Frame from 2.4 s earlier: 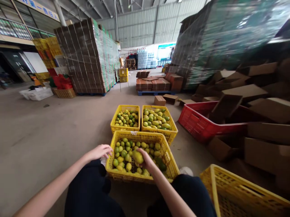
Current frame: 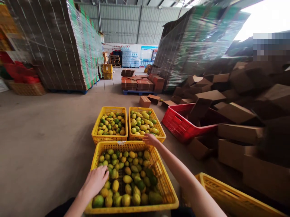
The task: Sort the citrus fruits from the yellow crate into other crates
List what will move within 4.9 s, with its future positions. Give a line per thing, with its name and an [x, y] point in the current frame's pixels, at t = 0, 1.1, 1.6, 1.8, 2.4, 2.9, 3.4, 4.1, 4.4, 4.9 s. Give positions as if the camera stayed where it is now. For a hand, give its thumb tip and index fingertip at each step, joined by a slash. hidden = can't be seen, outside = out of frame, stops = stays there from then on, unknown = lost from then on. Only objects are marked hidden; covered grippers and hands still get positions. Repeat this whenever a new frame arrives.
large yellow-green lemon: hidden hidden hidden hidden hidden hidden hidden hidden [116, 157] [134, 168]
left hand: [107, 171]/[108, 172] [97, 194]/[96, 190] [96, 199]/[95, 194] [98, 210]/[97, 204] [108, 172]/[109, 168] [107, 164]/[107, 163] [108, 173]/[110, 170] [110, 170]/[111, 167] [115, 158]/[115, 159] [135, 178]/[133, 161]
right hand: [143, 133]/[142, 135] [133, 186]/[134, 180] [131, 176]/[132, 167] [127, 179]/[128, 169] [132, 216]/[128, 207] [133, 212]/outside [136, 206]/[132, 211] [134, 203]/[130, 201] [141, 184]/[136, 175] [145, 169]/[144, 158]

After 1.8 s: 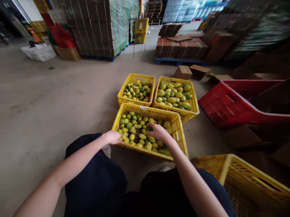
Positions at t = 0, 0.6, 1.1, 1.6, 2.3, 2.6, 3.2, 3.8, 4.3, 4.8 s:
large yellow-green lemon: hidden hidden hidden hidden hidden [138, 117] [157, 121] [149, 121] [141, 120] [141, 120]
small dark green citrus fruit: hidden hidden hidden hidden hidden hidden [173, 121] [161, 122] [153, 120] [153, 120]
left hand: [122, 141]/[121, 139] [130, 126]/[130, 124] [130, 122]/[129, 122] [129, 127]/[131, 127] [131, 126]/[132, 124] [138, 117]/[137, 118] [157, 126]/[157, 117] [155, 124]/[152, 119] [148, 125]/[145, 117] [147, 122]/[144, 117]
right hand: [147, 131]/[148, 126] [147, 151]/[144, 147] [148, 150]/[145, 153] [151, 148]/[146, 150] [150, 146]/[146, 145] [160, 137]/[156, 131] [170, 122]/[170, 116] [159, 121]/[158, 117] [149, 123]/[152, 114] [149, 123]/[151, 115]

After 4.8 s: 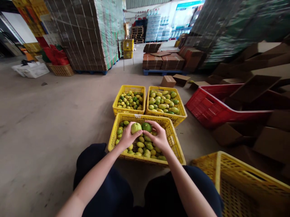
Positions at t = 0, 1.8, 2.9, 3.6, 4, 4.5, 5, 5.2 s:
large yellow-green lemon: [136, 128] [141, 132] [151, 123] [149, 125] [149, 126] [145, 132] stops
small dark green citrus fruit: [146, 128] hidden [138, 125] [139, 126] [138, 126] [135, 129] stops
left hand: [141, 130]/[138, 125] [137, 126]/[141, 129] [141, 131]/[138, 119] [141, 131]/[138, 121] [142, 130]/[136, 122] [128, 120]/[140, 128] unknown

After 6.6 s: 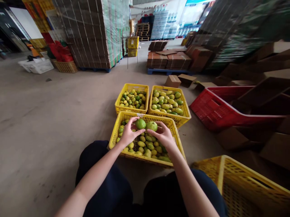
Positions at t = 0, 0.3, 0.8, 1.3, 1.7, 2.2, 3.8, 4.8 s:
small dark green citrus fruit: [140, 124] [141, 126] [141, 126] [141, 126] [142, 128] [143, 131] [144, 126] [144, 127]
left hand: [145, 130]/[139, 119] [145, 131]/[142, 121] [142, 130]/[143, 121] [141, 130]/[143, 121] [143, 132]/[144, 123] [144, 135]/[146, 126] [147, 131]/[144, 120] [148, 133]/[144, 122]

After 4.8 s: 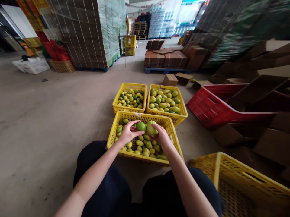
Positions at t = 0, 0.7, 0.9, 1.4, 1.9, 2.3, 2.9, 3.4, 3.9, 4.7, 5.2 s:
large yellow-green lemon: [152, 128] [150, 129] [151, 129] [150, 131] [149, 133] [149, 138] [151, 136] [150, 136] [152, 136] stops
small dark green citrus fruit: [141, 127] [134, 130] [134, 133] [127, 134] [129, 132] [132, 132] [132, 131] [133, 129] [131, 130] [134, 134] [133, 130]
left hand: [144, 132]/[141, 122] [136, 126]/[139, 123] [136, 126]/[137, 127] [128, 127]/[129, 129] [130, 124]/[131, 126] [129, 126]/[133, 126] [132, 124]/[136, 127] [133, 123]/[135, 125] [131, 124]/[136, 126] [134, 127]/[136, 127] [132, 123]/[134, 126]
right hand: [152, 123]/[149, 126] [151, 123]/[147, 126] [152, 124]/[147, 126] [151, 126]/[147, 127] [150, 128]/[146, 129] [147, 131]/[143, 132] [149, 128]/[145, 131] [148, 126]/[147, 128] [150, 126]/[147, 129] [154, 127]/[153, 127] [153, 126]/[150, 127]

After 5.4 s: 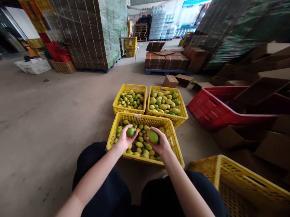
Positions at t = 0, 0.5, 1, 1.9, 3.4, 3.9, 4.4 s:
large yellow-green lemon: [153, 136] [152, 137] [152, 136] [158, 133] [168, 137] [152, 149] hidden
left hand: [132, 125]/[132, 126] [130, 126]/[133, 127] [131, 125]/[133, 127] [129, 125]/[133, 125] [123, 117]/[124, 121] [125, 146]/[122, 144] [123, 139]/[121, 139]
right hand: [151, 128]/[150, 128] [151, 129]/[148, 129] [151, 129]/[149, 129] [157, 127]/[154, 126] [166, 129]/[165, 128] [153, 140]/[155, 141] [169, 115]/[168, 115]

